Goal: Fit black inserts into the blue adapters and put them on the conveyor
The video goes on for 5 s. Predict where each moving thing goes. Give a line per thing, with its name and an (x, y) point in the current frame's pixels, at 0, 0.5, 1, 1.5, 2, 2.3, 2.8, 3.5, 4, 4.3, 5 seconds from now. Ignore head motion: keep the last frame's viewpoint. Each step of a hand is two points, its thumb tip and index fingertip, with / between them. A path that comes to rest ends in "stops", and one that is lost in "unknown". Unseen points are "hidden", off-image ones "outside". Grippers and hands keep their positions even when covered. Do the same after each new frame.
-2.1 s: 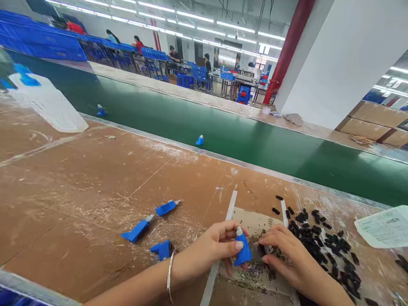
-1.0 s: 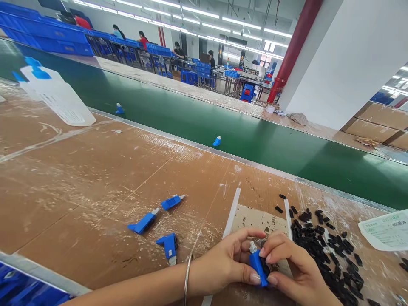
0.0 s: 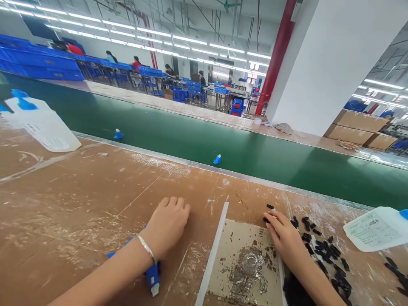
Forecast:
blue adapter with white tip: (177, 228) (151, 205) stops
blue adapter with white tip: (217, 160) (223, 159) (246, 209) (214, 203) (225, 219) (228, 223) (240, 245) (246, 263) (240, 253) (208, 212) (172, 207)
small black insert: (266, 220) (266, 223) (266, 223) (268, 241) (249, 261) (253, 259) (260, 255) hidden hidden hidden hidden
left hand: (181, 219)/(184, 218) (227, 161)/(223, 159) (246, 208)/(245, 212) (219, 199)/(217, 206) (231, 218)/(229, 225) (234, 220)/(233, 227) (245, 243)/(248, 244) (251, 263)/(258, 264) (248, 252)/(255, 252) (204, 215)/(204, 218) (219, 226)/(224, 215)
right hand: (270, 224)/(262, 215) (267, 223)/(262, 219) (265, 221)/(260, 221) (274, 247)/(267, 236) (260, 264)/(246, 253) (263, 262)/(243, 258) (271, 261)/(265, 239) (262, 270)/(251, 263) (251, 292)/(243, 252) (283, 220)/(277, 219) (277, 224)/(272, 228)

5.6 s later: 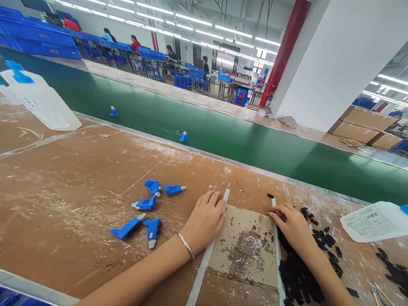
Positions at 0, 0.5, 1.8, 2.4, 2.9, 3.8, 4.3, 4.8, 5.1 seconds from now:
blue adapter with white tip: (184, 138) (184, 138) (184, 138) (239, 174) (250, 240) (245, 242) (219, 191) (176, 182) (176, 180)
small black insert: (274, 215) hidden (248, 246) (269, 235) (264, 245) hidden hidden hidden hidden
left hand: (220, 213)/(224, 206) (222, 214)/(225, 208) (210, 157)/(205, 150) (239, 177)/(239, 179) (254, 251)/(261, 249) (249, 248)/(255, 252) (227, 192)/(226, 191) (195, 187)/(198, 175) (206, 193)/(207, 185)
right hand: (272, 211)/(270, 212) (274, 215)/(273, 216) (257, 250)/(244, 238) (275, 240)/(272, 214) (275, 253)/(273, 225) (252, 273)/(246, 240) (282, 206)/(278, 203) (281, 210)/(275, 211) (279, 212)/(279, 219)

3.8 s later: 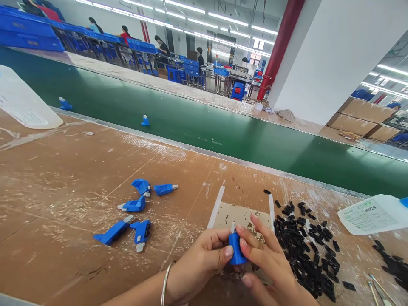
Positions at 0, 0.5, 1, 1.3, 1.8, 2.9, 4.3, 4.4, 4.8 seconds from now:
blue adapter with white tip: (236, 247) (212, 189) (167, 180) stops
blue adapter with white tip: (145, 122) (145, 122) (145, 122) (145, 122) (145, 122) (145, 122) (145, 122) (145, 122) (205, 135)
small black insert: hidden hidden hidden hidden hidden (275, 210) (242, 248) (244, 246) (275, 227)
left hand: (241, 252)/(249, 254) (221, 190)/(220, 189) (188, 186)/(191, 173) (200, 191)/(201, 183) (203, 194)/(206, 189) (205, 196)/(208, 192) (206, 194)/(209, 188) (207, 178)/(207, 169) (208, 137)/(204, 134)
right hand: (245, 277)/(239, 243) (279, 202)/(276, 199) (278, 207)/(272, 207) (276, 208)/(276, 215) (278, 210)/(269, 211) (273, 211)/(269, 209) (250, 248)/(234, 243) (253, 249)/(236, 240) (285, 232)/(276, 209)

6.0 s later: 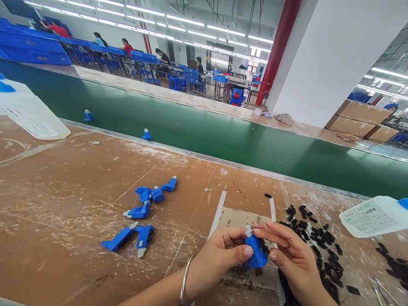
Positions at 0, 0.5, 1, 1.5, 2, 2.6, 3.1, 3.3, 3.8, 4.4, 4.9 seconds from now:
blue adapter with white tip: (255, 250) (244, 245) (239, 219) (205, 202) (173, 185) stops
blue adapter with white tip: (147, 135) (147, 135) (147, 135) (147, 135) (147, 135) (147, 135) (147, 135) (147, 135) (147, 135) (208, 142) (271, 239)
small black insert: (265, 247) (251, 229) (241, 216) hidden hidden hidden hidden hidden hidden hidden hidden
small black insert: (268, 196) (268, 196) (268, 196) (268, 195) (269, 204) (271, 218) (246, 248) (246, 249) (268, 236) (276, 216) (266, 243)
left hand: (256, 253)/(265, 249) (252, 244)/(260, 240) (240, 203)/(249, 210) (195, 187)/(195, 187) (212, 194)/(209, 187) (214, 197)/(211, 192) (214, 197)/(211, 193) (215, 197)/(212, 193) (206, 185)/(207, 179) (216, 144)/(212, 147) (257, 247)/(261, 250)
right hand: (269, 252)/(267, 226) (262, 264)/(249, 245) (291, 212)/(283, 202) (263, 195)/(264, 195) (267, 212)/(265, 219) (270, 221)/(263, 219) (254, 250)/(242, 239) (254, 251)/(241, 243) (274, 237)/(266, 216) (283, 219)/(275, 205) (274, 249)/(272, 223)

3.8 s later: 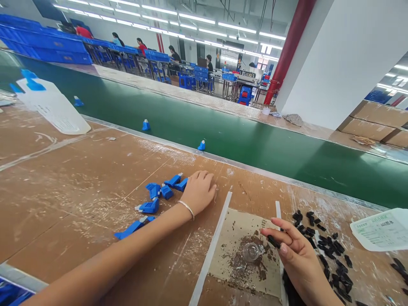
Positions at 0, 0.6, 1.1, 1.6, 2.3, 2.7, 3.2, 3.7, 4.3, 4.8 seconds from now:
blue adapter with white tip: (201, 146) (212, 143) (264, 248) (260, 253) (244, 212) (208, 184) (197, 181) hidden hidden hidden
small black insert: (273, 241) (282, 221) (273, 249) (265, 254) (241, 207) hidden hidden hidden hidden hidden
small black insert: hidden hidden hidden hidden hidden (292, 215) (282, 219) (271, 225) (261, 251) (265, 245)
left hand: (212, 184)/(213, 178) (223, 143)/(220, 146) (262, 252)/(266, 255) (261, 253)/(268, 255) (242, 200)/(246, 204) (205, 186)/(208, 186) (197, 182)/(193, 180) (206, 187)/(204, 183) (207, 188)/(205, 184) (210, 189)/(208, 186)
right hand: (280, 243)/(272, 220) (289, 225)/(281, 209) (280, 255)/(278, 228) (268, 259)/(262, 247) (296, 216)/(285, 209) (299, 214)/(293, 213) (271, 227)/(268, 233) (271, 226)/(263, 224) (264, 257)/(251, 243) (266, 250)/(242, 245)

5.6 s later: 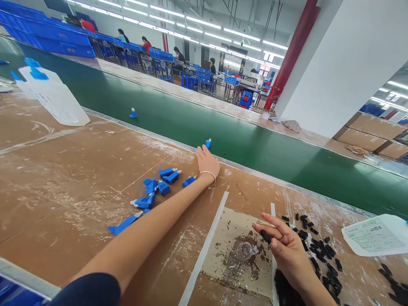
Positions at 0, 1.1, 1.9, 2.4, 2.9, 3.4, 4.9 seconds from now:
blue adapter with white tip: (208, 144) hidden hidden hidden hidden (219, 198) (203, 195)
small black insert: (266, 236) (270, 249) hidden hidden hidden hidden hidden
small black insert: hidden hidden hidden hidden (285, 218) (282, 218) (248, 252)
left hand: (214, 160)/(203, 147) (248, 260)/(252, 244) (250, 262)/(251, 251) (250, 250)/(256, 242) (238, 213)/(239, 203) (227, 198)/(227, 192) (215, 194)/(218, 188)
right hand: (271, 245)/(263, 218) (278, 260)/(284, 227) (262, 267)/(253, 257) (248, 274)/(243, 242) (288, 218)/(280, 212) (283, 217)/(278, 218) (256, 253)/(240, 242)

